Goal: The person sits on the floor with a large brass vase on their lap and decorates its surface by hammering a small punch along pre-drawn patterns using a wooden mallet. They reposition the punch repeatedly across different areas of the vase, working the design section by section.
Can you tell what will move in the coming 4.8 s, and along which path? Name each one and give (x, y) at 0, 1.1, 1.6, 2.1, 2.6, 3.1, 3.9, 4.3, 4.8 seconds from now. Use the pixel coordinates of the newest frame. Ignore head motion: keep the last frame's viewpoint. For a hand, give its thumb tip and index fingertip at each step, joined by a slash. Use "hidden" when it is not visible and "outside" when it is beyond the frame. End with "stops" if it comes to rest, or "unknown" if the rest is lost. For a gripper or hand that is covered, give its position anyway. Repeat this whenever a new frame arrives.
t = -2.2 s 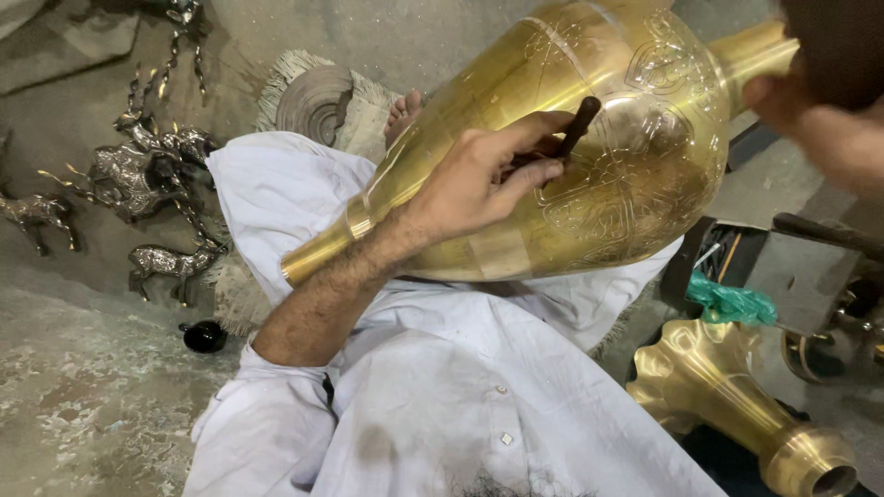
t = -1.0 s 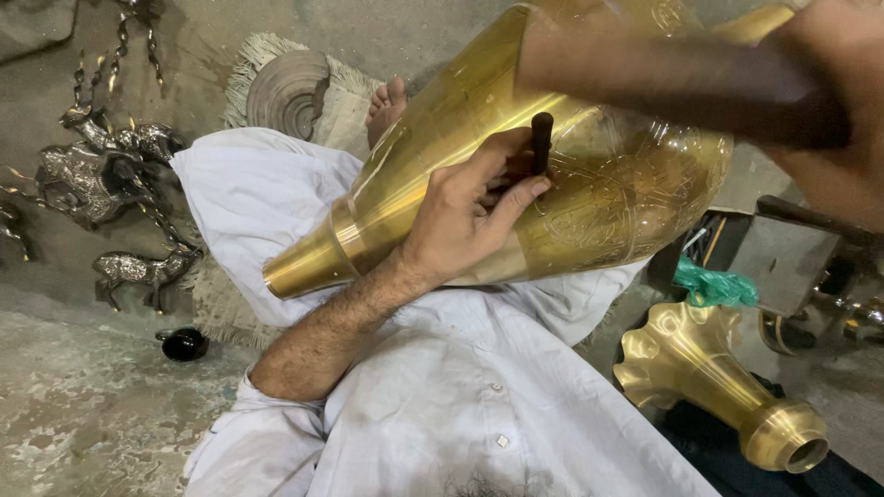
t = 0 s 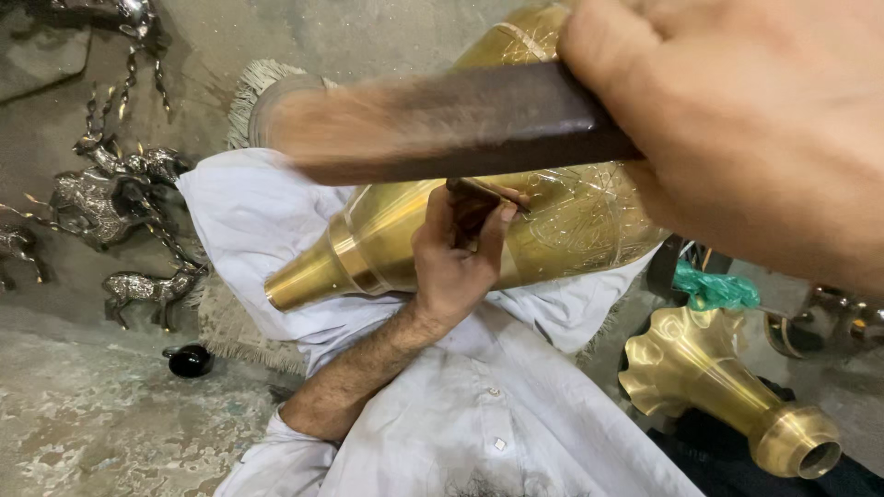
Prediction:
small dark metal punch: (483, 193) (492, 200) (484, 172) (530, 158) (559, 185) (590, 213) (596, 209) (583, 231) (572, 186)
flat wooden mallet: (463, 124) (448, 173) (459, 108) (594, 50) (667, 171) (748, 273) (623, 268) (653, 278) (688, 200)
left hand: (505, 211)/(491, 194) (492, 207)/(478, 192) (502, 197)/(494, 177) (522, 193)/(523, 160) (544, 207)/(582, 168) (544, 219)/(604, 204) (556, 224)/(613, 204) (540, 233)/(602, 223) (533, 212)/(579, 179)
right hand: (633, 116)/(624, 75) (584, 106)/(595, 67) (628, 68)/(594, 41) (664, 123)/(664, 37) (693, 202)/(723, 174) (654, 249)/(686, 247) (585, 295)/(633, 275) (642, 282)/(683, 282) (688, 242)/(737, 226)

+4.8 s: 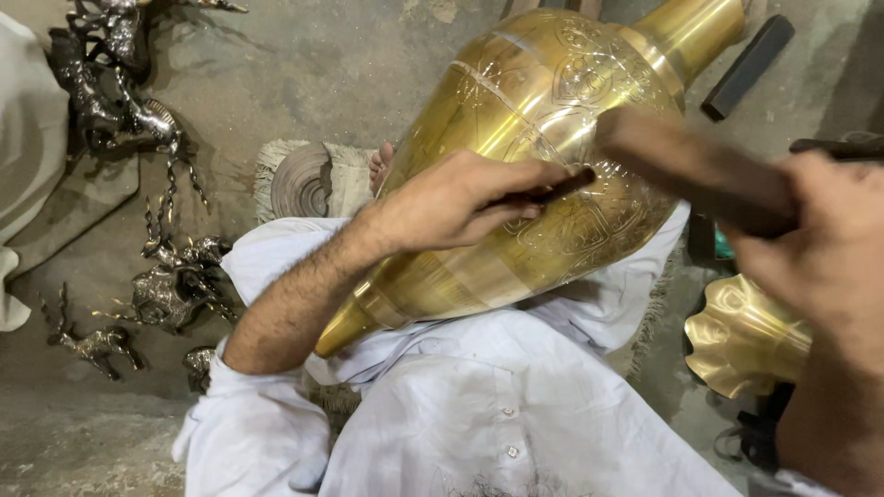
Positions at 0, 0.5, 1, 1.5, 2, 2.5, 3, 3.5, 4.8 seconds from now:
small dark metal punch: (566, 186) (581, 174) (582, 186) (587, 195) (594, 214) (594, 218) (592, 243) (582, 273) (474, 179)
flat wooden mallet: (698, 168) (675, 163) (736, 161) (694, 178) (763, 203) (722, 240) (699, 268) (673, 298) (640, 39)
left hand: (536, 219)/(571, 178) (553, 207)/(583, 159) (551, 217)/(583, 180) (556, 221)/(593, 178) (552, 226)/(604, 200) (554, 232)/(597, 208) (549, 244)/(605, 235) (547, 258)/(585, 270) (488, 199)/(472, 179)
right hand: (709, 211)/(757, 183) (699, 221)/(733, 186) (704, 211)/(738, 196) (699, 223)/(746, 195) (684, 224)/(718, 210) (672, 246)/(704, 232) (663, 266)/(690, 262) (631, 277)/(659, 280) (616, 112)/(617, 24)

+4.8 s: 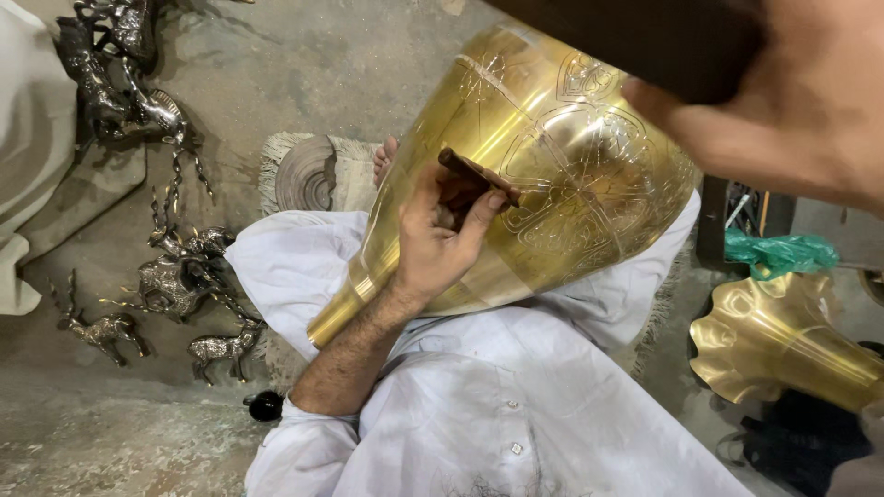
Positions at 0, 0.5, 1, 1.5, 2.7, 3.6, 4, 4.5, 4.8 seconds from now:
small dark metal punch: (478, 175) (496, 160) (537, 163) (519, 156) (582, 208) (581, 210) (543, 174) (477, 191) (476, 193)
flat wooden mallet: (649, 34) (491, 45) (711, 55) (609, 68) (684, 214) (677, 215) (824, 96) (566, 116) (513, 121)
left hand: (491, 196)/(475, 175) (501, 195)/(497, 174) (524, 194)/(541, 149) (518, 196)/(518, 143) (545, 225)/(579, 203) (541, 223)/(603, 200) (531, 204)/(547, 161) (495, 210)/(482, 188) (484, 213)/(472, 187)
right hand: (622, 110)/(625, 18) (638, 100)/(638, 47) (685, 158)/(746, 105) (654, 149)/(681, 59) (685, 246)/(724, 217) (687, 249)/(728, 240) (701, 188)/(740, 144) (679, 94)/(656, 70) (651, 114)/(607, 80)

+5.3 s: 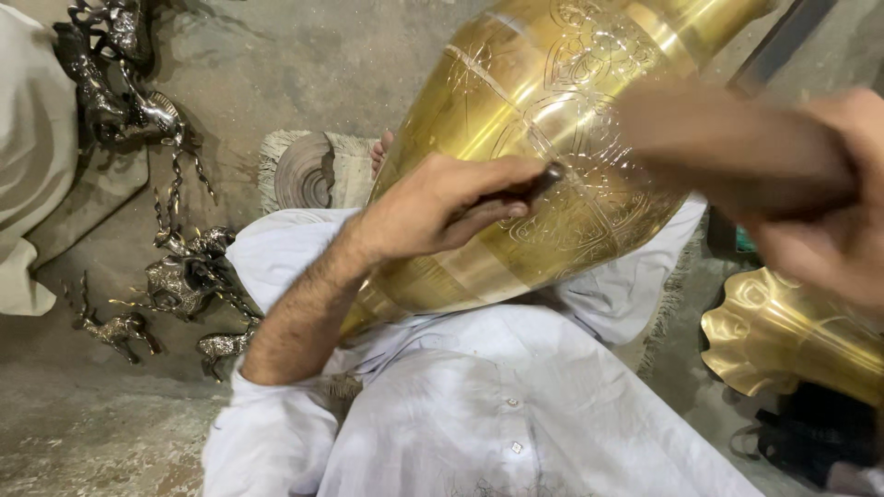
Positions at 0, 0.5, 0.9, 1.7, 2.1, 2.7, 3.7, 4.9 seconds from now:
small dark metal punch: (543, 185) (580, 238) (582, 228) (572, 167) (585, 200) (557, 151) (466, 164) (584, 215)
flat wooden mallet: (732, 148) (672, 258) (814, 281) (686, 225) (821, 262) (733, 136) (440, 58) (715, 239)
left hand: (514, 213)/(537, 168) (517, 227)/(593, 225) (538, 235)/(597, 220) (536, 197)/(581, 155) (543, 213)/(598, 188) (534, 190)/(560, 140) (486, 191)/(469, 169) (528, 217)/(593, 196)
right hand: (731, 206)/(747, 127) (672, 262)/(710, 256) (681, 278)/(723, 273) (666, 265)/(716, 253) (712, 259)/(748, 255) (729, 135)/(745, 109) (574, 80)/(553, 19) (710, 251)/(754, 243)

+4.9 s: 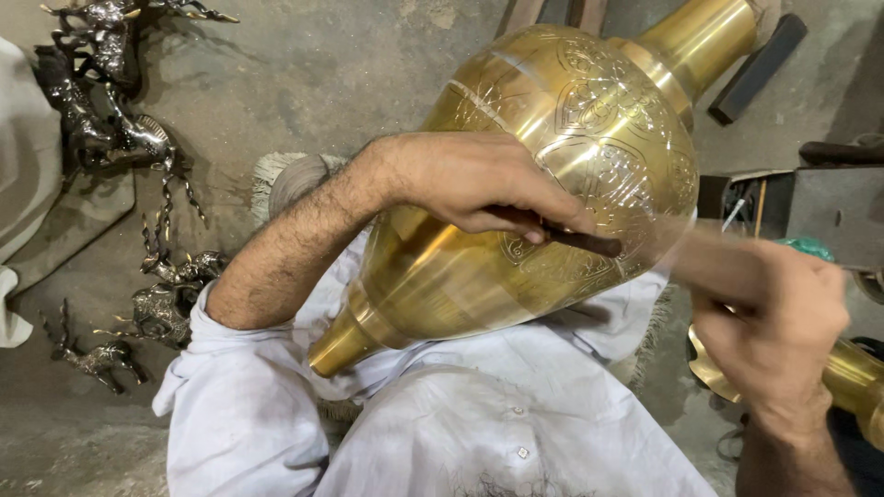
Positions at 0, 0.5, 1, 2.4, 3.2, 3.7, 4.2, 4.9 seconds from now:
small dark metal punch: (584, 242) (470, 197) (452, 205) (572, 197) (541, 152) (597, 202) (597, 235) (590, 230)
flat wooden mallet: (704, 260) (624, 152) (365, 175) (689, 204) (766, 242) (651, 296) (795, 283) (804, 277)
left hand: (529, 243)/(592, 223) (487, 218)/(474, 198) (481, 220)/(460, 203) (540, 227)/(587, 183) (523, 184)/(559, 140) (558, 226)/(607, 194) (557, 243)/(608, 227) (549, 238)/(593, 220)
right hand: (701, 271)/(741, 264) (712, 182)/(721, 133) (432, 105)/(461, 78) (691, 243)/(730, 213) (702, 266)/(740, 248) (597, 284)/(617, 275) (689, 260)/(715, 254) (694, 242)/(734, 238)

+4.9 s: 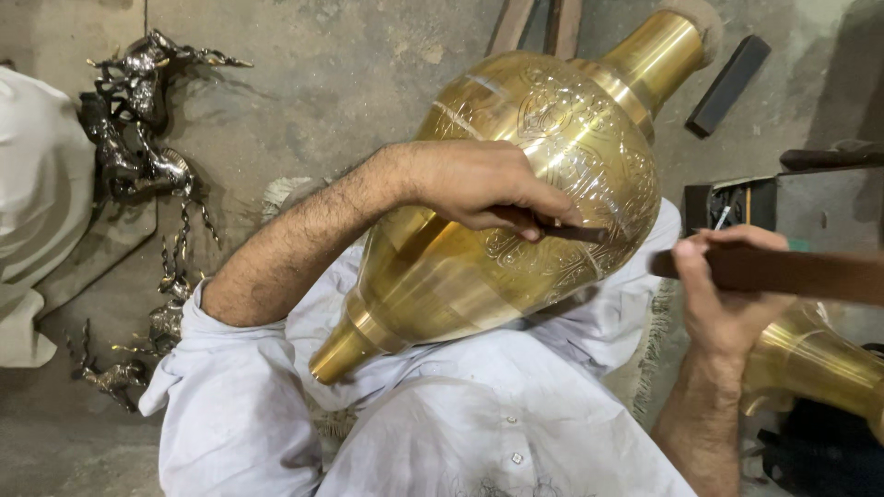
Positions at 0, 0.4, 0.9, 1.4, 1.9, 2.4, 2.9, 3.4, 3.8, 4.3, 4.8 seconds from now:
small dark metal punch: (573, 233) (567, 221) (568, 197) (574, 204) (585, 197) (591, 204) (594, 227) (583, 190) (583, 199) (601, 225) (580, 350)
flat wooden mallet: (787, 272) (774, 235) (670, 186) (693, 200) (723, 179) (775, 191) (853, 253) (803, 186) (691, 189) (815, 240) (691, 242)
left hand: (535, 243)/(576, 224) (536, 235)/(577, 216) (540, 224)/(582, 187) (541, 227)/(588, 190) (548, 226)/(584, 187) (559, 229)/(600, 194) (553, 241)/(602, 223) (549, 220)/(586, 180) (548, 224)/(586, 188) (557, 241)/(605, 220) (539, 335)/(576, 329)
right hand: (679, 244)/(717, 239) (680, 235)/(711, 230) (678, 229)/(711, 217) (701, 224)/(734, 198) (701, 205)/(743, 184) (702, 211)/(737, 215) (708, 243)/(745, 229) (696, 226)/(721, 219) (685, 228)/(723, 219) (682, 258)/(717, 250) (633, 259)/(650, 252)

